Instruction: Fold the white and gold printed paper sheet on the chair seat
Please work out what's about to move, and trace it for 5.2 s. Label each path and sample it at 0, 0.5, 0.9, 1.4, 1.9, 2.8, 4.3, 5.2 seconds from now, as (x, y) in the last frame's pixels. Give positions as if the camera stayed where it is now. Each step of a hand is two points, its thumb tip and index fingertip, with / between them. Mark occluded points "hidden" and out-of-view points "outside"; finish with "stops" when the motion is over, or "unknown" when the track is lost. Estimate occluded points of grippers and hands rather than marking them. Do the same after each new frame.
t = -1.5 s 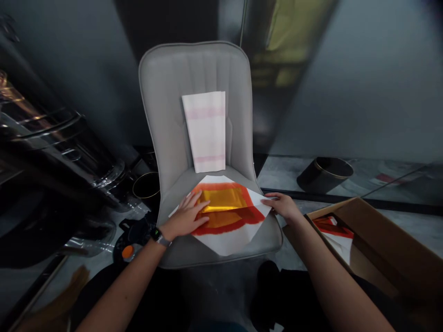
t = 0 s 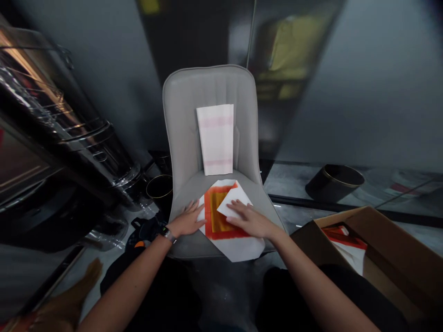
white and gold printed paper sheet: (227, 217) (225, 218) (232, 212) (239, 207) (227, 206) (220, 211) stops
left hand: (205, 221)/(205, 205) (204, 224)/(203, 208) (217, 221)/(214, 206) (232, 199)/(221, 185) (197, 215)/(201, 205) (196, 228)/(201, 217) (197, 225)/(201, 226) (198, 223)/(199, 226)
right hand: (227, 219)/(226, 206) (236, 220)/(233, 196) (259, 194)/(257, 195) (260, 183)/(255, 186) (213, 212)/(208, 200) (201, 228)/(198, 217) (201, 225)/(200, 209) (225, 248)/(224, 228)

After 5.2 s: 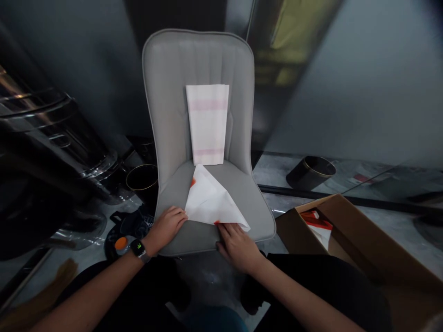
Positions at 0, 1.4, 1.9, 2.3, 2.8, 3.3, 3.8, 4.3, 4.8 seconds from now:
white and gold printed paper sheet: (210, 201) (211, 207) (210, 203) (211, 202) (213, 201) (214, 201) (214, 203) (218, 208) (216, 204)
left hand: (187, 218)/(189, 221) (186, 221)/(189, 219) (186, 221)/(188, 221) (185, 217)/(190, 211) (206, 215)/(206, 198) (209, 220)/(207, 200) (209, 213)/(207, 199) stops
right hand: (216, 242)/(215, 222) (194, 212)/(192, 197) (196, 219)/(195, 198) (202, 220)/(202, 199) (207, 217)/(208, 196) (217, 217)/(221, 194) (213, 206)/(215, 187) (203, 185)/(205, 172) (212, 198)/(211, 181)

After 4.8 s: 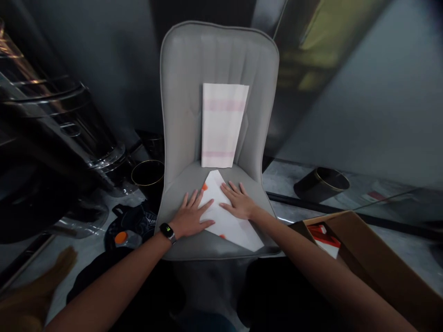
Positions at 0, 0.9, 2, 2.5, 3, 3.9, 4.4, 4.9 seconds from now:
white and gold printed paper sheet: (223, 210) (224, 209) (224, 209) (218, 209) (215, 208) (215, 204) stops
left hand: (213, 222)/(213, 201) (215, 224)/(215, 200) (250, 254)/(248, 246) (239, 242)/(239, 245) (237, 237)/(236, 232) (235, 234)/(234, 234) (237, 237)/(235, 232) (236, 239)/(236, 231)
right hand: (219, 203)/(219, 185) (241, 246)/(240, 216) (258, 263)/(249, 220) (260, 240)/(252, 230) (244, 229)/(252, 239) (243, 227)/(248, 233) (247, 231)/(246, 228) (246, 261)/(239, 236)

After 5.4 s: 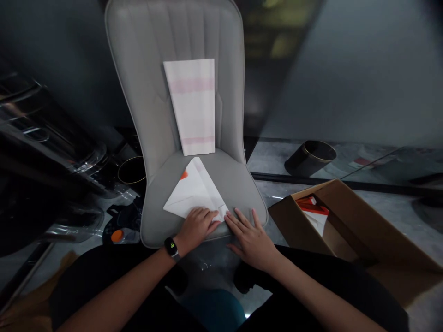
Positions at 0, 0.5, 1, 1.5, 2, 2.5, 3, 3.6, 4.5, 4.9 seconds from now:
left hand: (220, 222)/(219, 215) (219, 222)/(218, 215) (220, 223)/(219, 213) (215, 225)/(217, 219) (214, 225)/(214, 224) (215, 229)/(218, 230) (215, 227)/(221, 220) (217, 230)/(227, 225) (221, 230)/(224, 229) (220, 226)/(218, 224)
right hand: (228, 243)/(223, 217) (233, 241)/(225, 218) (232, 228)/(227, 219) (234, 219)/(229, 214) (238, 222)/(231, 219) (235, 217)/(230, 218) (233, 226)/(226, 217) (236, 223)/(230, 216) (237, 227)/(227, 216) (235, 231)/(225, 219)

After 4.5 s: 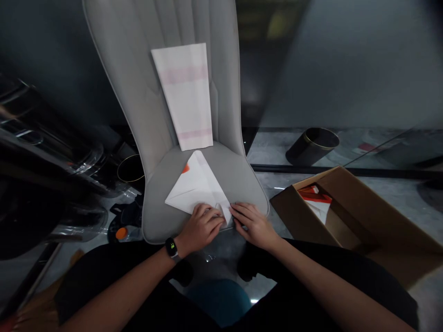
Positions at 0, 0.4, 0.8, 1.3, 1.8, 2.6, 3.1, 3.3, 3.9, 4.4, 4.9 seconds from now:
left hand: (221, 224)/(224, 222) (220, 220)/(218, 218) (216, 218)/(217, 214) (214, 217)/(219, 207) (214, 218)/(220, 207) (216, 227)/(219, 207) (216, 226)/(220, 215) (211, 221)/(219, 214) (208, 217)/(212, 211) (200, 209)/(208, 205) (201, 212)/(211, 206)
right hand: (237, 220)/(227, 210) (236, 224)/(224, 212) (228, 236)/(219, 213) (230, 234)/(219, 214) (236, 244)/(221, 228) (232, 236)/(224, 225) (236, 218)/(230, 212) (231, 208)/(229, 202) (225, 213)/(216, 207) (226, 214)/(214, 209) (221, 204)/(218, 204)

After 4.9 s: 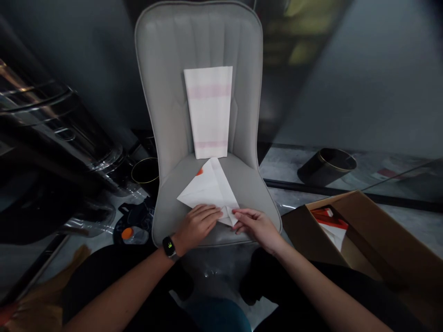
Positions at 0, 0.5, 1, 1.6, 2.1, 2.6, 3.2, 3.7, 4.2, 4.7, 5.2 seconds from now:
white and gold printed paper sheet: (210, 191) (209, 191) (209, 190) (212, 189) (210, 191) (211, 192) (235, 203) (230, 205) (226, 202) (219, 209) (220, 206)
left hand: (215, 219)/(225, 215) (214, 214)/(220, 214) (219, 222)/(223, 216) (217, 220)/(221, 217) (218, 222)/(221, 221) (217, 221)/(220, 221) (205, 222)/(210, 222) (206, 215)/(204, 202) (196, 201)/(194, 191) (181, 223)/(187, 211) (187, 237)/(192, 215)
right hand: (236, 214)/(231, 214) (233, 220)/(230, 212) (226, 221)/(225, 214) (236, 217)/(229, 212) (237, 220)/(230, 215) (235, 220)/(230, 213) (217, 238)/(215, 234) (228, 208)/(225, 196) (260, 208)/(265, 202) (260, 215)/(261, 206) (257, 216)/(258, 208)

